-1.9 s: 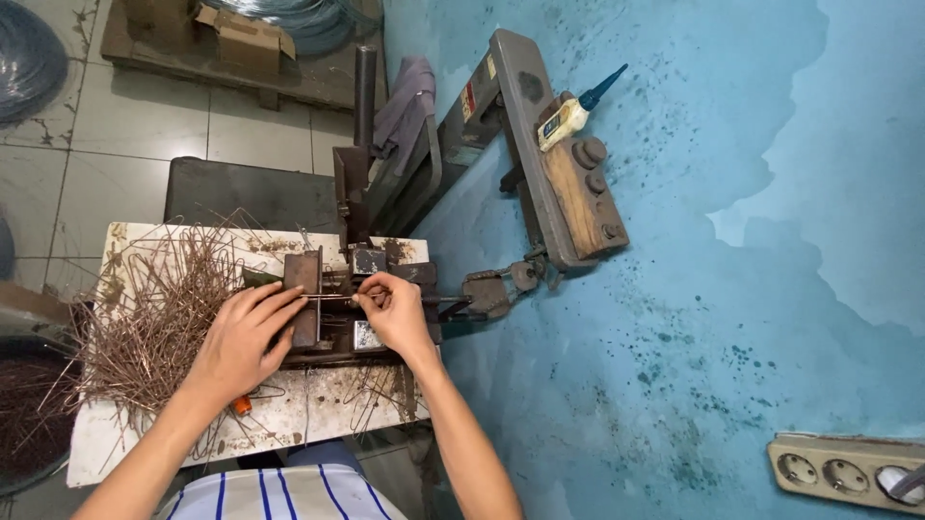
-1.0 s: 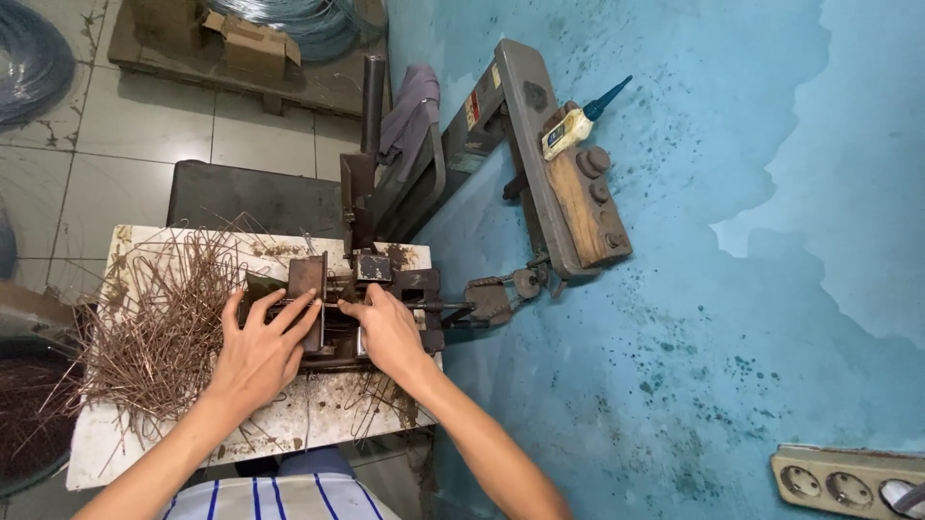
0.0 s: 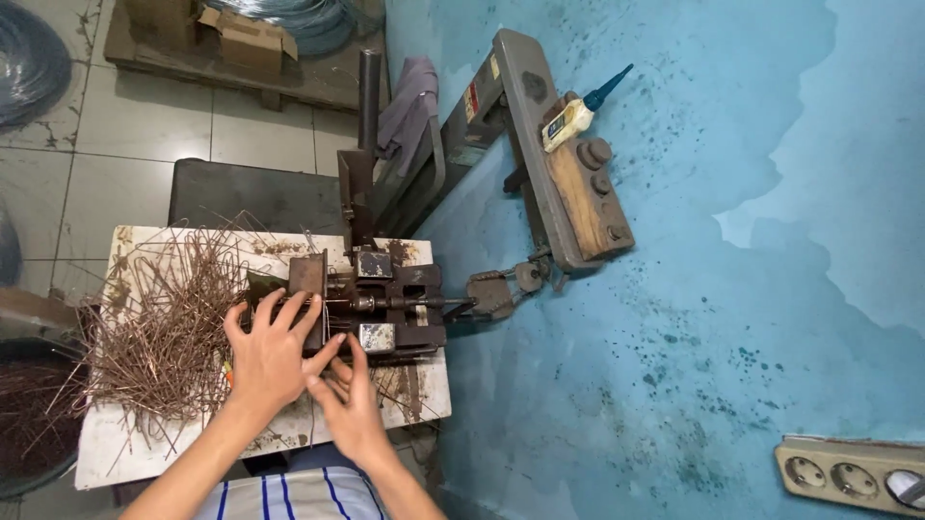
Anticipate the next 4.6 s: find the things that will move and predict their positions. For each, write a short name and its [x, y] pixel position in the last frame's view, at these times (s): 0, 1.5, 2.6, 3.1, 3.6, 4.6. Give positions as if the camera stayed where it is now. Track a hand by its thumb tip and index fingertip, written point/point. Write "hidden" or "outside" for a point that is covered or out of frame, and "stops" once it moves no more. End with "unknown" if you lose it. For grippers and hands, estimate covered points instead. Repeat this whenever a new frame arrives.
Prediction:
left hand: [340, 338]/[318, 297] [345, 344]/[341, 300] [362, 341]/[327, 274] [364, 344]/[325, 274] [369, 346]/[324, 268] [372, 347]/[322, 274]
right hand: [311, 376]/[352, 333] [462, 286]/[457, 307] [443, 292]/[465, 303] [424, 294]/[465, 304] [429, 294]/[464, 298] [430, 289]/[448, 291]

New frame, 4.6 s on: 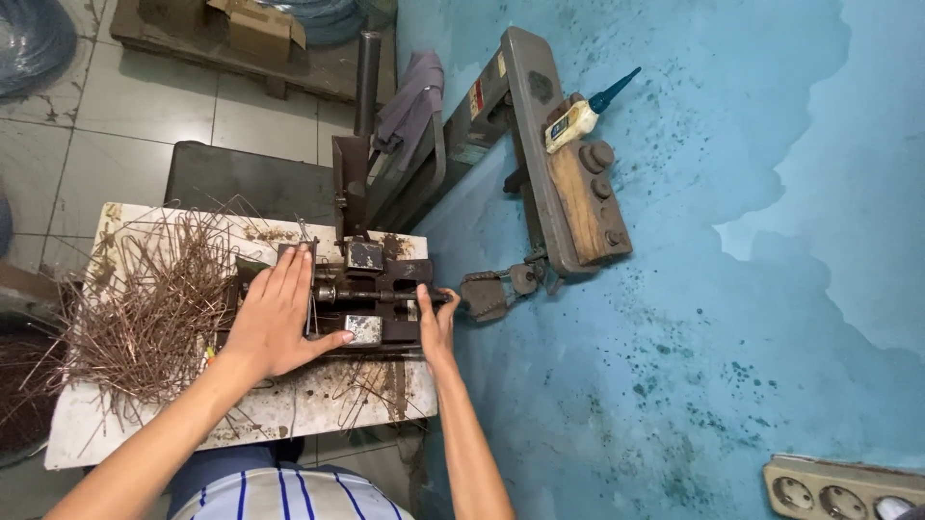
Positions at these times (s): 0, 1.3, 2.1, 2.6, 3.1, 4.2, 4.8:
hinged metal clamp lever with round handle: [358, 143] [366, 329] [369, 320] stops
left hand: [355, 342]/[309, 264] [352, 361]/[363, 285] [397, 432]/[381, 422] [388, 426]/[378, 423] stops
right hand: [420, 287]/[438, 289] [452, 293]/[446, 290] [433, 377]/[446, 368] [514, 290]/[512, 298] [438, 283]/[440, 259] [434, 306]/[444, 281] [529, 272]/[527, 296]

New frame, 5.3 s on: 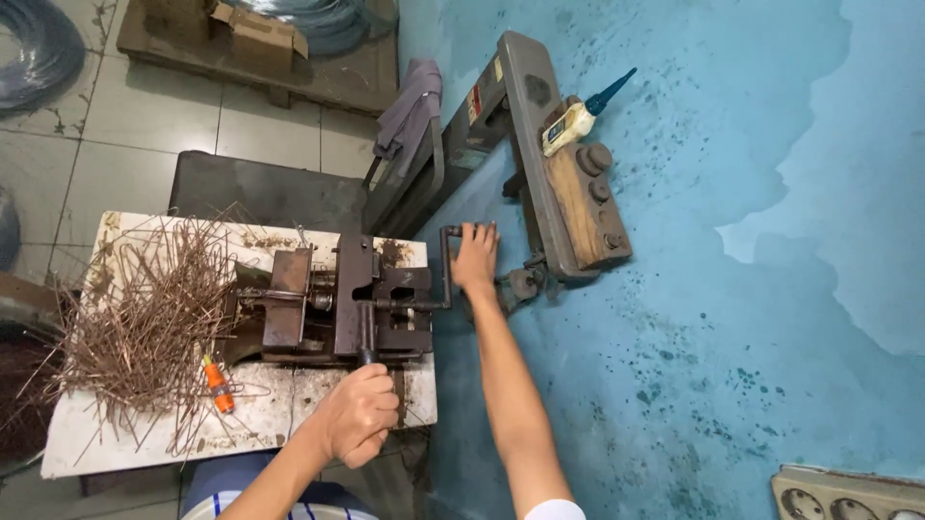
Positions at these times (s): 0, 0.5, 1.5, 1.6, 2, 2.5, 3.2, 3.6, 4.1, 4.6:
hinged metal clamp lever with round handle: [364, 331] [361, 335] [367, 330] [367, 329] [365, 328] [365, 331] [367, 327] [370, 331] [372, 329] [368, 180]
left hand: [380, 433]/[370, 433] [379, 437]/[367, 438] [390, 430]/[381, 428] [390, 431]/[381, 429] [388, 430]/[379, 428] [387, 432]/[376, 431] [386, 435]/[377, 432] [393, 376]/[401, 297] [346, 364]/[359, 293] [352, 189]/[362, 201]
right hand: [450, 248]/[464, 226] [427, 380]/[433, 382] [456, 252]/[452, 217] [446, 257]/[438, 245] [452, 390]/[456, 378] [518, 309]/[513, 304] [440, 299]/[441, 270] [426, 364]/[440, 348] [421, 361]/[438, 345] [432, 354]/[441, 330]

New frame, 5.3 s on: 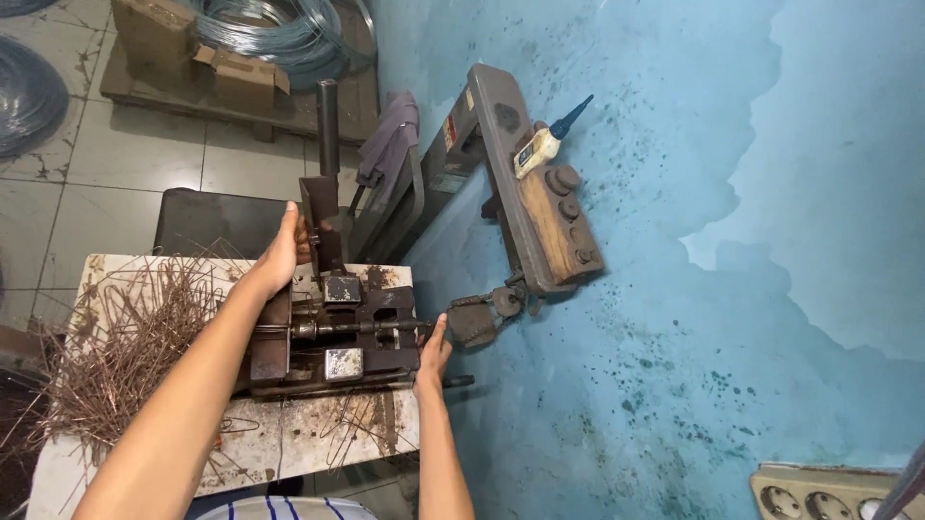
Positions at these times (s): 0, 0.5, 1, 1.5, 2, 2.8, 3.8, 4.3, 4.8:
left hand: [297, 200]/[314, 220] [310, 290]/[287, 278] [301, 296]/[284, 283] [300, 295]/[278, 276] [303, 293]/[283, 286] [194, 246]/[257, 256] [189, 345]/[169, 319] [181, 341]/[175, 308] [190, 309]/[188, 290]
right hand: [446, 318]/[417, 347] [420, 301]/[423, 327] [439, 306]/[428, 334] [439, 304]/[436, 327] [400, 314]/[415, 312] [317, 347]/[313, 344] [310, 337]/[319, 322] [307, 335]/[317, 325] [306, 334]/[316, 329]

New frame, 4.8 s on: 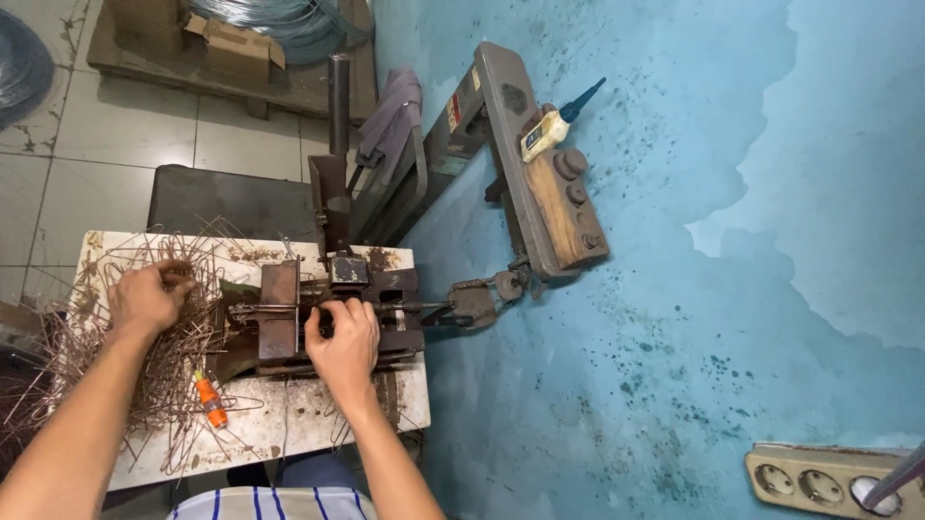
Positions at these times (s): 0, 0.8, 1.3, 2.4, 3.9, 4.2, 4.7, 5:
thin bent copper-colored wire: [182, 277] [129, 293] [88, 282] [300, 309] [296, 308] stops
left hand: [193, 286]/[189, 266] [140, 314]/[123, 289] [89, 286]/[68, 265] [286, 342]/[284, 303] [313, 347]/[296, 304] [322, 345]/[295, 300] [320, 352]/[309, 296] [310, 353]/[315, 306]
right hand: [314, 311]/[323, 306] [313, 312]/[321, 308] [293, 316]/[300, 298] [320, 311]/[316, 311] [288, 363]/[303, 342] [325, 373]/[345, 343] [431, 313]/[470, 309] [440, 291]/[458, 294]

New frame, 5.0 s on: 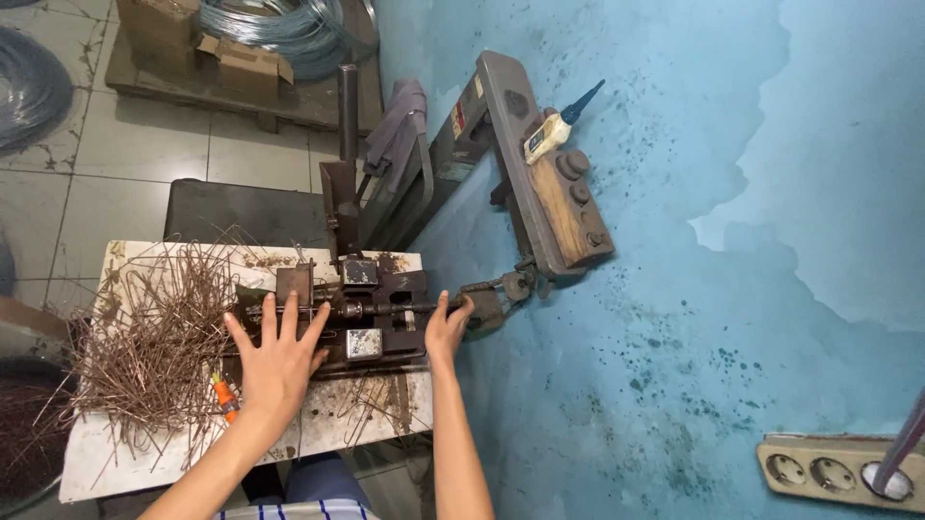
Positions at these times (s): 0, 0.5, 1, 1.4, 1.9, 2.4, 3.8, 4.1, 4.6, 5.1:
left hand: [323, 354]/[327, 308] [316, 353]/[323, 312] [323, 353]/[326, 314] [336, 352]/[330, 313] [334, 354]/[328, 311] [344, 337]/[312, 286] [368, 345]/[309, 281] stops
right hand: [448, 293]/[466, 297] [443, 292]/[454, 313] [449, 291]/[449, 316] [445, 294]/[450, 303] [442, 294]/[446, 303] [448, 295]/[448, 298] [429, 296]/[452, 310] [426, 292]/[438, 300] [415, 301]/[448, 311] [421, 300]/[448, 307]

